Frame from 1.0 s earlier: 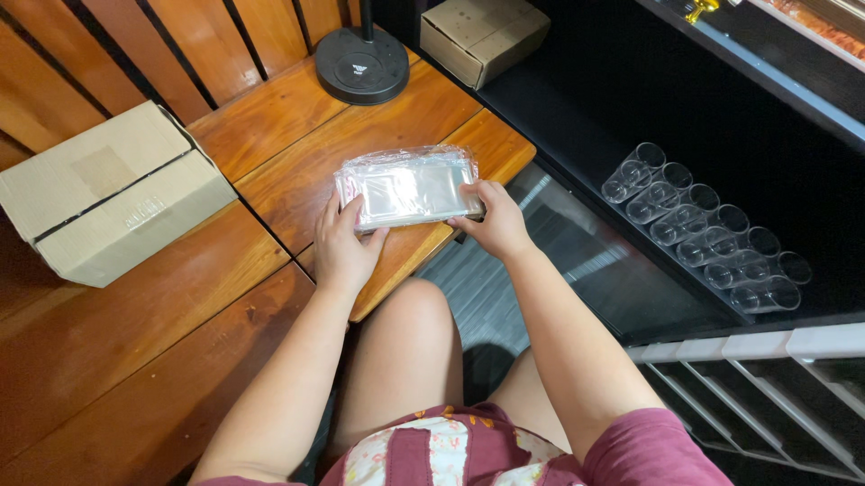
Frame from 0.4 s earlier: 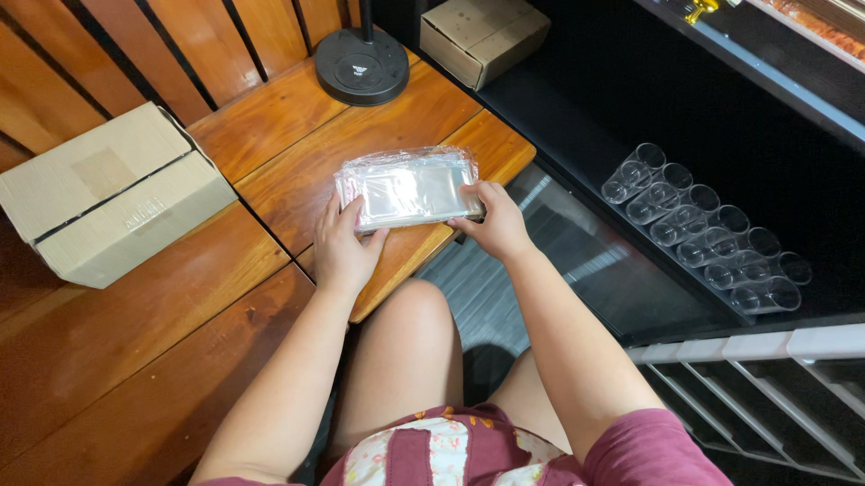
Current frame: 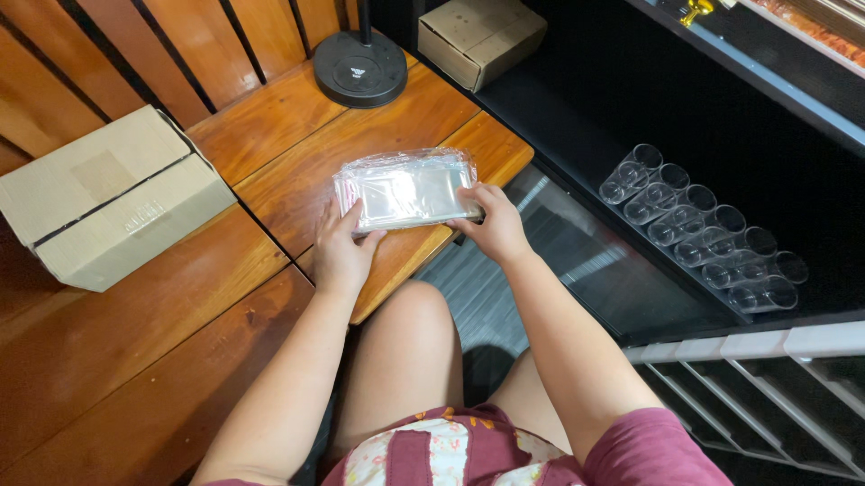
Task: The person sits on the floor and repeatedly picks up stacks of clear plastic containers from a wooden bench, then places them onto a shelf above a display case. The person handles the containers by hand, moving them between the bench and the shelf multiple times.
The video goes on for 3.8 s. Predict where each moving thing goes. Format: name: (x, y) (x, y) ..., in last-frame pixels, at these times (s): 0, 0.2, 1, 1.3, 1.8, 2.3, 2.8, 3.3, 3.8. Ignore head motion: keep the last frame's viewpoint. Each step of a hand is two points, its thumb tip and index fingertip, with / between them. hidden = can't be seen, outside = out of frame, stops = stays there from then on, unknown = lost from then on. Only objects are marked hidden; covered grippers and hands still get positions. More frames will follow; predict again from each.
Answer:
stack of clear plastic bags: (407, 192) (407, 190) (433, 140) (630, 15) outside outside outside outside outside
left hand: (384, 232)/(361, 201) (381, 231)/(362, 204) (385, 178)/(376, 153) (505, 74)/(510, 45) unknown
right hand: (449, 223)/(459, 193) (452, 222)/(462, 193) (494, 165)/(507, 136) (698, 78)/(734, 35) outside outside outside outside outside

